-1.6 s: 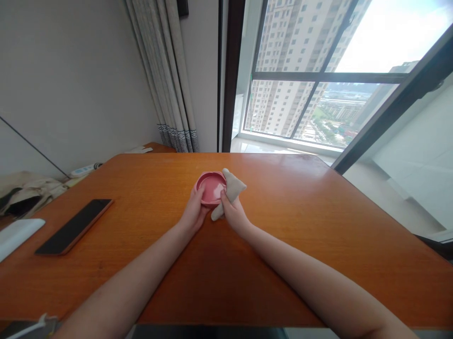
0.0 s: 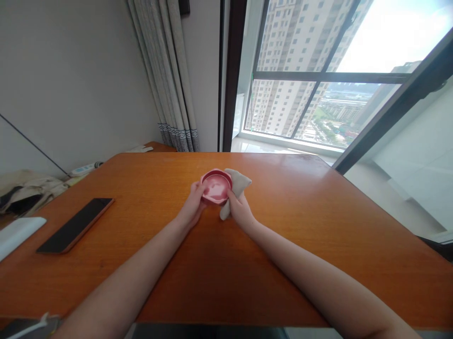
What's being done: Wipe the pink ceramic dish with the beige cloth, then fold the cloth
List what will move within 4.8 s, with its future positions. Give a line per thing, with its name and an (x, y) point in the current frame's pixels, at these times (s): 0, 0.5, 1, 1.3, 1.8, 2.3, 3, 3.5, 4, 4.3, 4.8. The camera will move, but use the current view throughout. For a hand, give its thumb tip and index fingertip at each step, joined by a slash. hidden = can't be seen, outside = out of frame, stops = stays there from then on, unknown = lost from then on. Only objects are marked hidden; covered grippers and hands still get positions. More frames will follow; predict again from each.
beige cloth: (236, 188) (236, 188) (234, 187) (237, 182) (241, 181) (238, 186) (233, 199) (231, 201) (231, 200) (229, 203) (229, 204)
right hand: (227, 187)/(227, 177) (228, 187)/(229, 176) (228, 184)/(227, 175) (231, 182)/(227, 175) (233, 181)/(229, 173) (229, 185)/(227, 176) (234, 183)/(224, 182) (231, 183)/(223, 183) (233, 182)/(225, 182) (230, 183)/(222, 183) (230, 185)/(223, 186)

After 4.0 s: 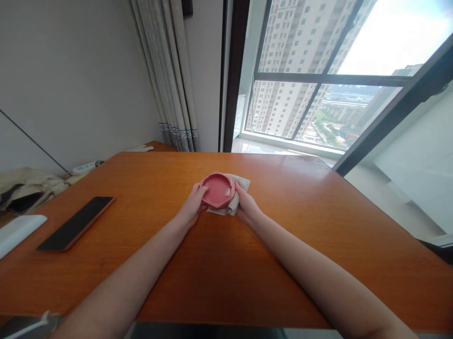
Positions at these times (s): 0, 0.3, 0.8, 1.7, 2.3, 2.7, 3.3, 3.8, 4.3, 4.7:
pink ceramic dish: (218, 190) (214, 193) (215, 195) (213, 186) (253, 178) (286, 179) (289, 180) stops
beige cloth: (232, 201) (230, 203) (230, 205) (221, 215) (221, 208) (219, 206) (217, 207) (217, 206) (213, 198) (207, 198)
left hand: (211, 186)/(211, 183) (205, 183)/(209, 183) (206, 186)/(209, 184) (200, 181)/(206, 178) (228, 205)/(229, 192) (235, 222)/(238, 208) (234, 228)/(236, 216) (230, 220)/(234, 214) (199, 182)/(201, 182) (179, 184)/(179, 183)
right hand: (234, 183)/(227, 183) (231, 184)/(223, 184) (231, 186)/(224, 187) (230, 188)/(235, 176) (262, 175)/(259, 167) (296, 177)/(295, 171) (303, 181)/(298, 177) (299, 174)/(304, 165) (199, 233)/(196, 226) (230, 204)/(238, 212)

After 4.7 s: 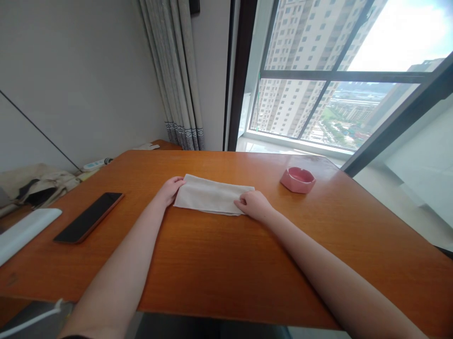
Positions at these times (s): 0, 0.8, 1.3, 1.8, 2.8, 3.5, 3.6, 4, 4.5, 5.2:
beige cloth: (212, 196) (217, 198) (218, 192) (217, 192) (218, 192) (221, 192) (220, 192) (218, 190) (207, 185) (215, 193)
left hand: (185, 181)/(185, 180) (191, 184)/(190, 175) (191, 185)/(186, 175) (187, 186)/(186, 181) (191, 185)/(192, 183) (216, 194)/(213, 183) (215, 192)/(214, 182) (192, 183)/(189, 184) (180, 178)/(176, 177) (221, 202)/(227, 201)
right hand: (235, 202)/(244, 210) (239, 196)/(247, 178) (252, 191)/(252, 178) (253, 191)/(250, 184) (253, 195)/(250, 193) (245, 187)/(242, 179) (234, 187)/(234, 177) (237, 189)/(247, 180) (236, 193)/(234, 186) (230, 201)/(225, 195)

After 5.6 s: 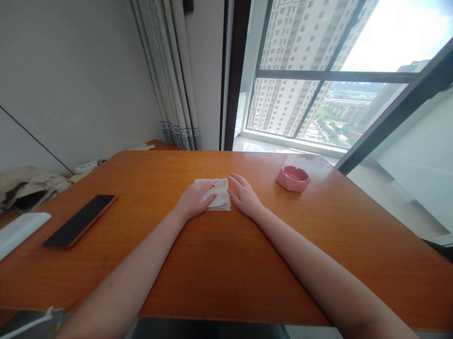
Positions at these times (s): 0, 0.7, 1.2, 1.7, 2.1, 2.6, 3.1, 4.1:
pink ceramic dish: (293, 178) (293, 178) (293, 178) (293, 178) (293, 178) (293, 178) (290, 176) (163, 173)
beige cloth: (213, 194) (294, 215) (322, 220) stops
left hand: (216, 195)/(219, 182) (215, 200)/(217, 195) (229, 208)/(233, 201) (220, 208)/(224, 206) (221, 207)/(225, 205) (221, 201)/(225, 193) (217, 198)/(221, 194) (172, 185)/(167, 183)
right hand: (229, 190)/(227, 178) (298, 223)/(308, 229) (245, 204)/(238, 189) (221, 204)/(212, 199) (221, 203)/(212, 198) (242, 188)/(235, 173) (281, 182)/(286, 181) (238, 196)/(230, 186)

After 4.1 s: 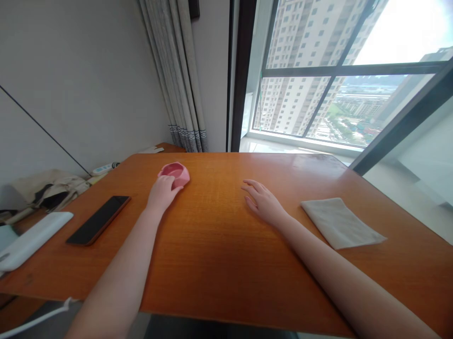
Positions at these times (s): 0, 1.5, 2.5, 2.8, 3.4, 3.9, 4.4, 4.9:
pink ceramic dish: (174, 175) (163, 181) (163, 181) (163, 181) (163, 181) (163, 181) (164, 179) (231, 188)
beige cloth: (340, 223) (227, 220) (149, 227) (139, 227) stops
left hand: (183, 186)/(178, 184) (250, 234)/(253, 213) (170, 212)/(166, 214) (234, 199)/(234, 198) (245, 195)/(248, 192) (238, 190)/(242, 187) (176, 184)/(168, 181) (239, 200)/(236, 194)
right hand: (248, 198)/(240, 188) (260, 189)/(257, 183) (251, 190)/(251, 188) (247, 189)/(245, 183) (244, 191)/(238, 186) (244, 191)/(240, 180) (244, 190)/(243, 177) (249, 180)/(246, 180)

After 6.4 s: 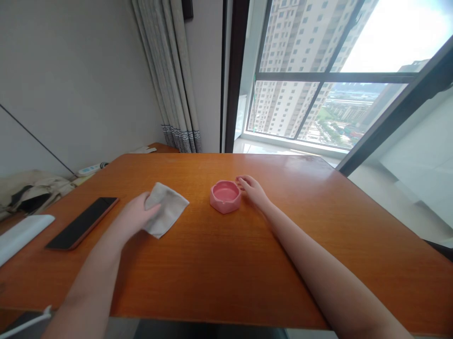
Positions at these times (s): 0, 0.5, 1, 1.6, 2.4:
pink ceramic dish: (226, 196) (226, 196) (225, 195) (218, 182) (216, 182)
beige cloth: (164, 209) (250, 160) (228, 193) (224, 190) (226, 190)
left hand: (161, 205)/(155, 202) (210, 175)/(208, 173) (216, 189)/(219, 183) (210, 181)/(210, 183) (212, 188)/(206, 175)
right hand: (238, 178)/(235, 178) (246, 165)/(244, 159) (227, 207)/(224, 202) (219, 199)/(218, 200) (220, 199)/(219, 201)

